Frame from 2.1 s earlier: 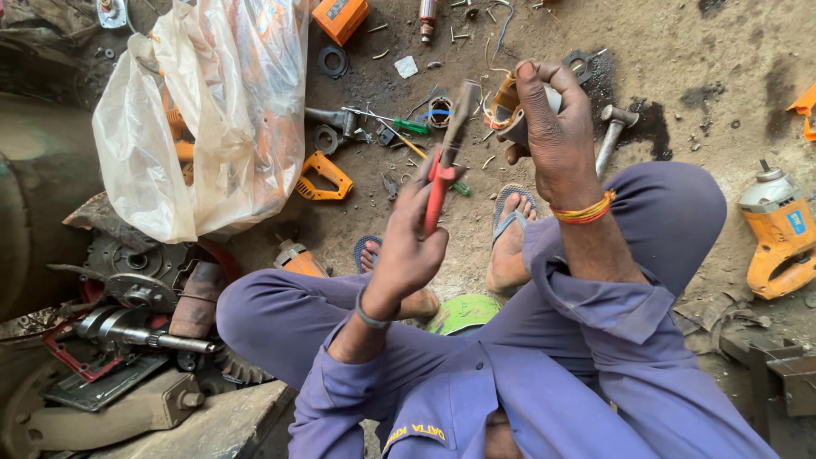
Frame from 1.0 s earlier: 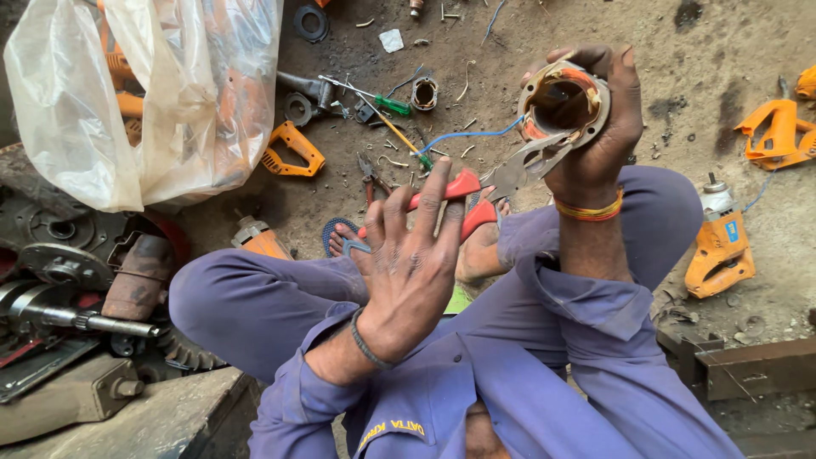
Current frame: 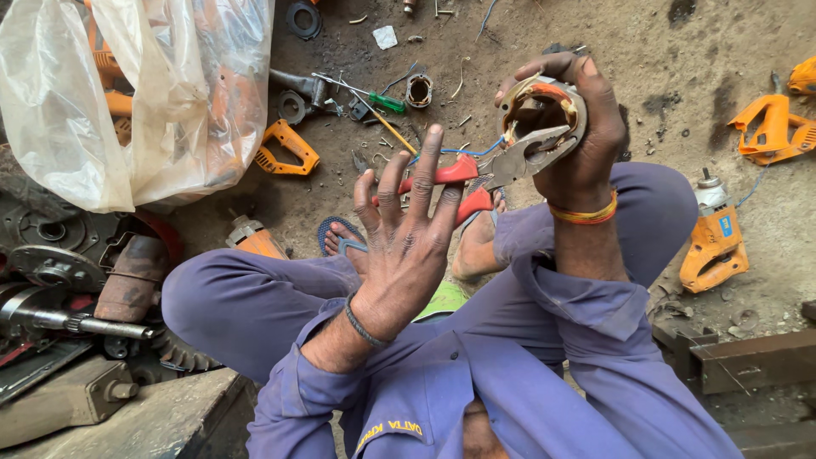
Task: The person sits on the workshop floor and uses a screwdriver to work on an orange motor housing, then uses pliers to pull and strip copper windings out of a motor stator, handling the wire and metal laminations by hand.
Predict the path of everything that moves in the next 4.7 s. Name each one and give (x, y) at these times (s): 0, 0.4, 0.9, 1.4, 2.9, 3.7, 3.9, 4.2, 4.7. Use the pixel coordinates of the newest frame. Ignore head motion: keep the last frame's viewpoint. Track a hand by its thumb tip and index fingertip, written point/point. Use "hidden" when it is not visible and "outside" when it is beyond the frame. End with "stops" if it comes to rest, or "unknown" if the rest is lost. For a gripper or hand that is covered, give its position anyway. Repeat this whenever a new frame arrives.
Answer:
red-handled combination pliers: (472, 184) (473, 189) (475, 189) (470, 183) (456, 196) (451, 191) (455, 214) (464, 240) (464, 229)
motor stator with copper windings and blue lead: (544, 116) (549, 110) (548, 108) (555, 104) (539, 105) (580, 96) (584, 107) (568, 109) (545, 119)
left hand: (445, 215)/(449, 193) (446, 223)/(452, 191) (446, 217)/(459, 186) (440, 206)/(449, 177) (473, 229)/(467, 208) (461, 227)/(462, 198) (464, 225)/(469, 190) (464, 266)/(468, 221) (465, 263)/(476, 198)
right hand: (601, 62)/(534, 76) (608, 54)/(543, 69) (607, 55)/(548, 61) (616, 55)/(554, 59) (581, 57)/(545, 65) (653, 42)/(596, 42) (670, 47)/(593, 52) (600, 85)/(574, 60) (557, 101)/(539, 84)

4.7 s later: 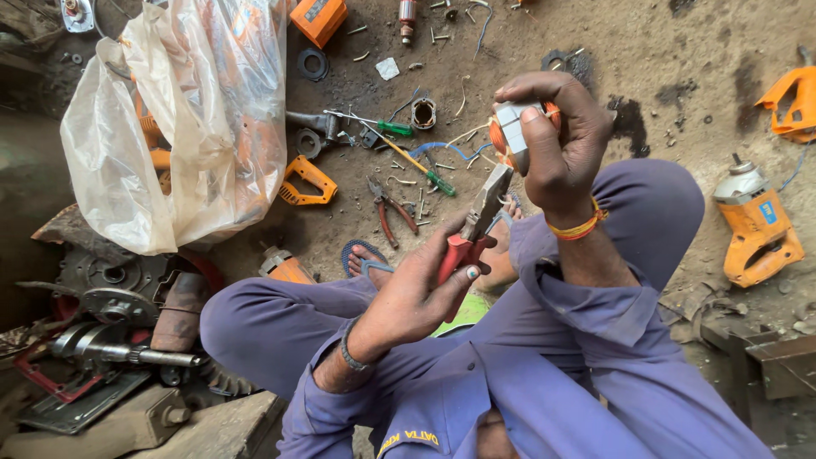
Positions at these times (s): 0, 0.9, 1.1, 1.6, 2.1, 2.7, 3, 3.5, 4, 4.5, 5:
red-handled combination pliers: (464, 242) (467, 210) (473, 214) (478, 187) (470, 191) (405, 187) (461, 231) (441, 244) (461, 258) (464, 234) (477, 240)
motor stator with copper windings and blue lead: (524, 131) (541, 115) (534, 118) (530, 101) (513, 120) (538, 127) (546, 139) (539, 140) (530, 184) (512, 151) (508, 147)
left hand: (468, 275)/(473, 212) (459, 257)/(484, 234) (463, 262)/(488, 242) (478, 229)/(479, 212) (490, 218)/(473, 200) (426, 202)/(432, 184) (469, 261)/(484, 251) (452, 276)/(461, 265) (468, 292)/(470, 243) (459, 250)/(456, 216) (487, 249)/(480, 228)
right hand: (533, 114)/(514, 100) (559, 89)/(539, 80) (552, 99)/(531, 90) (540, 93)/(527, 77) (500, 109)/(497, 92) (559, 79)/(522, 90) (567, 93)/(527, 96) (562, 114)/(526, 115) (552, 170)/(527, 166) (555, 135)/(502, 108) (517, 125)/(475, 104)

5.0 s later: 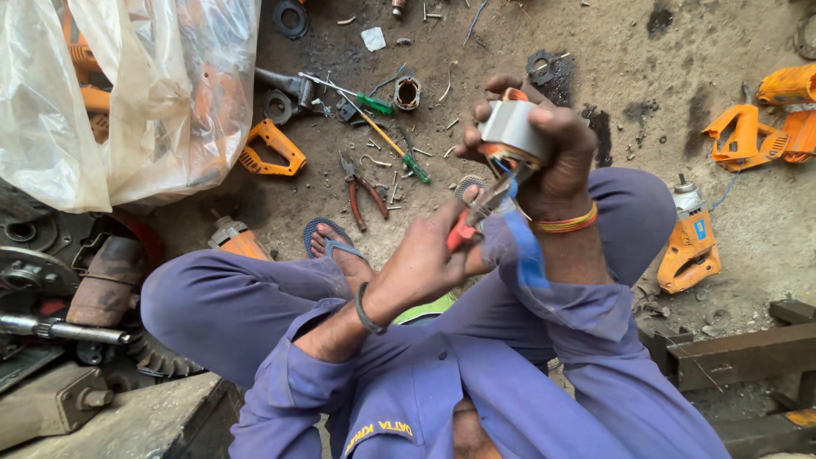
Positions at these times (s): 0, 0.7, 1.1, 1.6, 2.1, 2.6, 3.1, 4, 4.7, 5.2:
red-handled combination pliers: (463, 229) (438, 219) (450, 239) (422, 199) (424, 205) (467, 268) (420, 216) (423, 232) (441, 230) (472, 257)
motor stator with copper windings and blue lead: (515, 135) (616, 111) (551, 133) (520, 133) (518, 128) (558, 163) (552, 141) (522, 144) (523, 143) (658, 109)
left hand: (472, 241)/(467, 218) (453, 243)/(450, 222) (450, 261)/(452, 209) (412, 217)/(392, 157) (417, 219)/(411, 181) (493, 291)/(490, 276) (420, 230)/(419, 167) (422, 247)/(418, 206) (443, 240)/(438, 217) (481, 277)/(482, 259)
right hand: (532, 113)/(484, 83) (680, 104)/(617, 61) (569, 124)/(551, 78) (510, 116)/(518, 82) (489, 119)/(514, 89) (619, 152)/(539, 109) (537, 140)/(542, 84) (490, 149)/(510, 94) (532, 135)/(518, 98) (698, 124)/(669, 50)

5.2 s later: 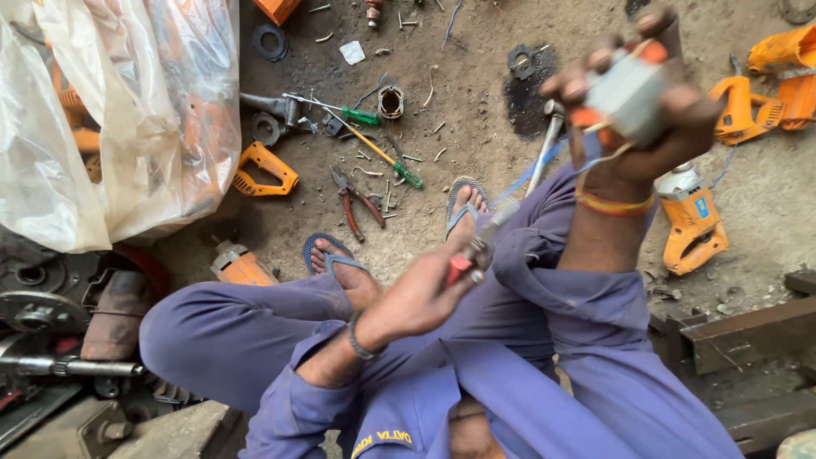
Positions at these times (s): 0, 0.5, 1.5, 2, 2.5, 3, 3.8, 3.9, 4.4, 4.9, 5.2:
red-handled combination pliers: (464, 260) (427, 233) (463, 300) (409, 228) (395, 201) (409, 202) (395, 199) (393, 197) (388, 183) (275, 153) (413, 215)
motor stator with copper windings and blue lead: (625, 97) (521, 144) (522, 183) (614, 89) (552, 76) (541, 87) (501, 127) (494, 122) (483, 114) (473, 136) (496, 129)
left hand: (475, 279)/(475, 261) (414, 257)/(413, 195) (484, 319)/(481, 335) (429, 236)/(434, 230) (412, 208)/(414, 200) (407, 245)/(422, 213) (384, 232)/(391, 199) (382, 227)/(387, 195) (368, 221)/(375, 194) (311, 199)/(305, 167) (393, 260)/(415, 224)
right hand: (665, 108)/(629, 38) (501, 152)/(512, 82) (591, 155)/(508, 116) (691, 58)/(607, 49) (499, 116)/(592, 28) (590, 85)/(523, 37) (527, 86)/(495, 84) (519, 87)/(494, 77) (451, 123)/(486, 68) (467, 125)/(473, 81) (518, 100)/(488, 75)

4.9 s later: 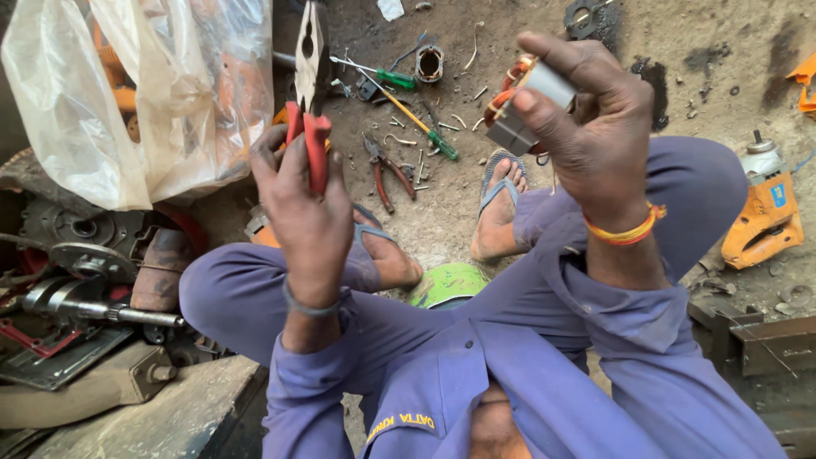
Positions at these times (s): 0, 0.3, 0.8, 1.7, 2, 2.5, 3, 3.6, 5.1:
red-handled combination pliers: (307, 117) (450, 192) (444, 192) (445, 201) (440, 210) (437, 160) (489, 178) (482, 193) (491, 219)
motor stator with copper windings and blue lead: (528, 105) (558, 97) (570, 111) (571, 115) (552, 128) (600, 91) (609, 89) (598, 98) (578, 86)
left hand: (343, 168)/(338, 134) (427, 238)/(452, 201) (419, 236)/(437, 191) (427, 227)/(410, 188) (428, 230)/(422, 190) (456, 201)/(463, 166) (472, 224)/(475, 178) (470, 226)/(455, 168) (497, 261)/(485, 174)
right hand: (523, 91)/(534, 37) (591, 62)/(555, 29) (569, 65)/(551, 63) (550, 88)/(545, 73) (541, 95)/(533, 85) (638, 19)/(595, 39) (634, 27)/(608, 35) (596, 67)/(590, 51) (603, 39)/(589, 27)

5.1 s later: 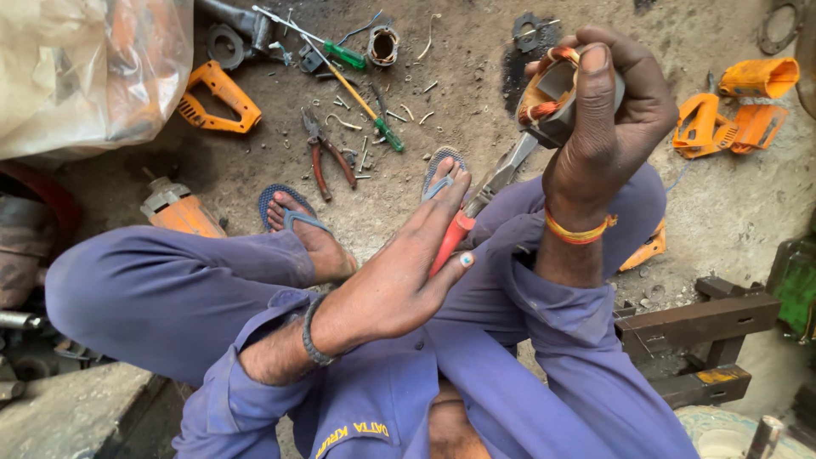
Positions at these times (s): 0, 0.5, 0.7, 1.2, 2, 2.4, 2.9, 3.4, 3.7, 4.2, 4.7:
red-handled combination pliers: (465, 219) (455, 216) (466, 235) (440, 199) (446, 229) (440, 225) (416, 200) (386, 153) (427, 151) (455, 181) (452, 181)
motor stator with copper windings and blue lead: (567, 97) (560, 101) (548, 113) (608, 86) (558, 110) (547, 110) (516, 117) (556, 79) (592, 102) (572, 102) (572, 103)
left hand: (467, 262)/(464, 172) (458, 258)/(466, 216) (464, 271)/(491, 244) (442, 238)/(448, 185) (438, 264)/(456, 254) (450, 263)/(456, 242) (431, 237)/(422, 202) (408, 182)/(406, 164) (398, 220)/(431, 164) (421, 215)/(438, 175) (409, 221)/(446, 178)
right hand: (601, 54)/(586, 40) (573, 69)/(579, 49) (623, 74)/(584, 62) (695, 45)/(648, 35) (570, 86)/(566, 62) (545, 79)/(553, 63) (505, 78)/(515, 66) (634, 18)/(562, 25) (656, 39)/(602, 39) (628, 48)/(583, 45) (622, 54)/(590, 51)

